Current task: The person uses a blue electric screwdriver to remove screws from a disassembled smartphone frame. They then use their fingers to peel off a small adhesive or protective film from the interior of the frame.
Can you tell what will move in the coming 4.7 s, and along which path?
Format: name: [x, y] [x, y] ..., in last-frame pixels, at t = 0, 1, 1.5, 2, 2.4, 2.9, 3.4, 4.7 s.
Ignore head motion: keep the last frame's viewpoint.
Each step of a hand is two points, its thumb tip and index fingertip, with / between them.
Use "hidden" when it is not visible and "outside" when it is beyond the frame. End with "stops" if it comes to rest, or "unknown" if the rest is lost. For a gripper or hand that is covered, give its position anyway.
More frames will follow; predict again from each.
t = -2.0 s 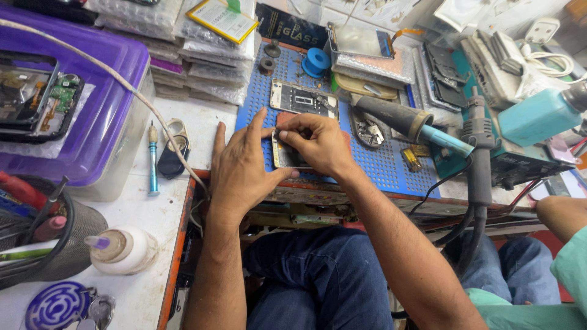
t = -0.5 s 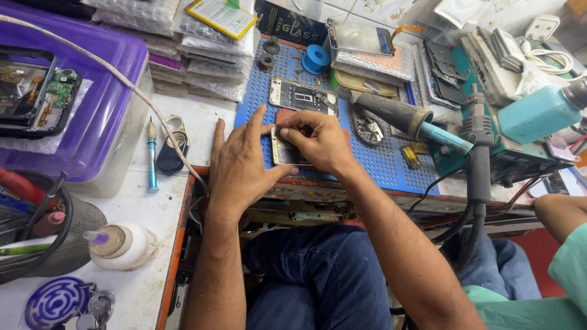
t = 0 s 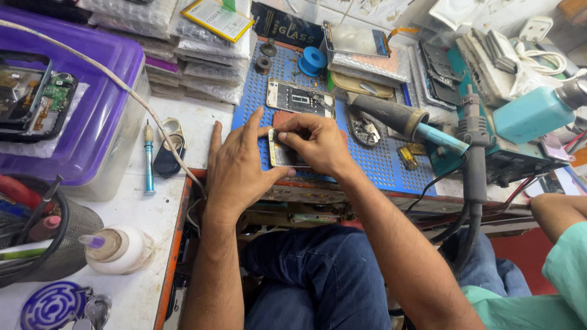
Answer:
small thin metal blade: [276, 135] [276, 134] [276, 132] [275, 134] [274, 129] [275, 129] [276, 130] [288, 122]
left hand: [293, 176]/[256, 107] [293, 176]/[257, 108] [292, 176]/[257, 107] [292, 176]/[257, 107] [293, 175]/[256, 109] [292, 176]/[257, 109] [292, 174]/[257, 108] [297, 175]/[275, 117]
right hand: [279, 136]/[277, 131] [279, 132]/[279, 127] [277, 134]/[277, 131] [278, 135]/[278, 130] [280, 134]/[281, 131] [281, 130]/[280, 125] [283, 135]/[281, 128] [294, 122]/[290, 119]

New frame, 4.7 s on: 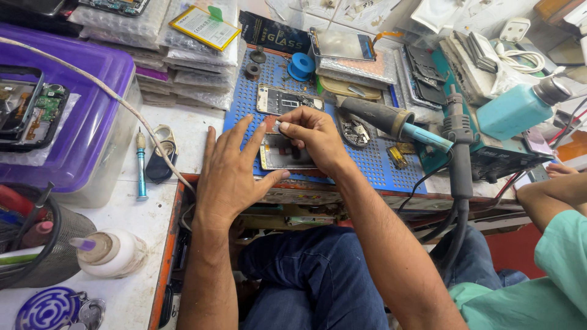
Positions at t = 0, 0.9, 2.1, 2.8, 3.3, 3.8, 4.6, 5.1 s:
small thin metal blade: [277, 126] [262, 141] [269, 131] stops
left hand: [287, 177]/[263, 121] [270, 158]/[254, 146] [251, 202]/[239, 187] [228, 200]/[237, 179] [243, 194]/[235, 170] [277, 178]/[227, 119] [283, 175]/[231, 120] [283, 176]/[231, 121]
right hand: [283, 126]/[280, 122] [273, 147]/[272, 141] [273, 135]/[271, 127] [275, 133]/[275, 128] [274, 135]/[273, 127] [272, 133]/[270, 125] stops

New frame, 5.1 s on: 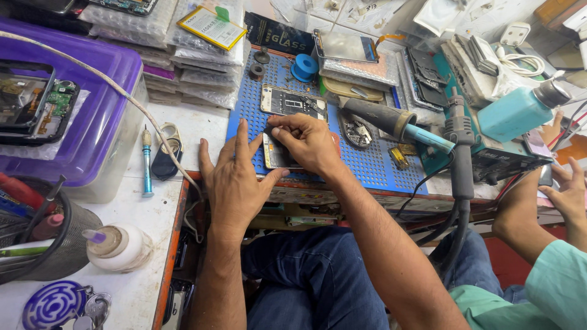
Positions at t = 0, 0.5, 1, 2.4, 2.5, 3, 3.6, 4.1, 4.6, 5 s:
small thin metal blade: [270, 130] [270, 133] [270, 134] [269, 134] [267, 129] [270, 133] [275, 131] [267, 162] [272, 127] [268, 131]
left hand: [287, 174]/[238, 118] [288, 173]/[239, 119] [286, 174]/[238, 118] [287, 173]/[237, 118] [286, 172]/[237, 118] [287, 173]/[237, 116] [287, 169]/[246, 122] [266, 162]/[259, 160] [252, 158]/[254, 151] [292, 174]/[239, 125]
right hand: [276, 134]/[273, 122] [277, 136]/[272, 125] [274, 135]/[270, 123] [273, 134]/[269, 123] [276, 132]/[273, 122] [277, 134]/[272, 125] [279, 133]/[278, 123] [272, 160]/[271, 153] [279, 130]/[276, 114] [276, 134]/[267, 123]

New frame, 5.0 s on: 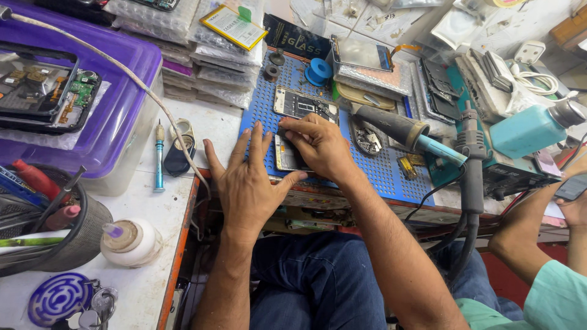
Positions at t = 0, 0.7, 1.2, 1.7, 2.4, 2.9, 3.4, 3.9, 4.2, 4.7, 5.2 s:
right hand: [290, 136]/[282, 125] [289, 139]/[282, 127] [289, 140]/[282, 128] [290, 139]/[284, 127] [293, 137]/[288, 127] [295, 139]/[289, 128] [293, 141]/[287, 130] [294, 142]/[289, 132] [293, 143]/[285, 134] [292, 143]/[287, 136] [293, 138]/[287, 128]

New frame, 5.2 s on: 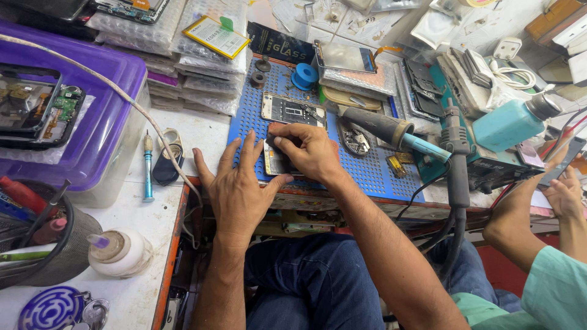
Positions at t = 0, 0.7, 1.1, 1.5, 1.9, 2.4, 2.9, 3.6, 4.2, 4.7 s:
small thin metal blade: [271, 139] [270, 146] stops
right hand: [279, 141]/[273, 132] [279, 147]/[273, 140] [276, 151]/[271, 146] [281, 148]/[276, 143] [281, 151]/[275, 144] [281, 152]/[274, 146] [279, 155]/[274, 149] [282, 148]/[276, 133] [279, 152]/[274, 143] [280, 150]/[275, 141]

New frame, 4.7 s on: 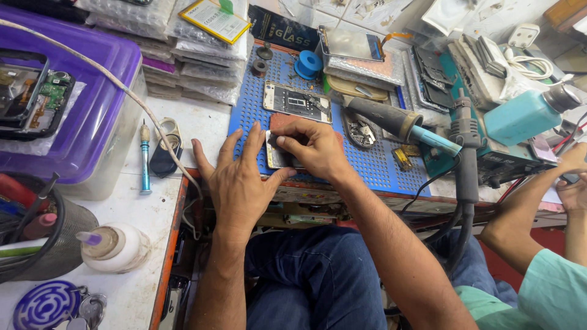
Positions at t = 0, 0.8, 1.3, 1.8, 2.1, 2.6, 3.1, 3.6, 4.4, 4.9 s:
left hand: [292, 174]/[255, 124] [292, 174]/[256, 123] [293, 176]/[258, 126] [292, 174]/[258, 124] [292, 173]/[259, 125] [292, 176]/[263, 133] stops
right hand: [282, 142]/[277, 133] [279, 146]/[274, 138] [280, 152]/[275, 145] [281, 145]/[277, 138] stops

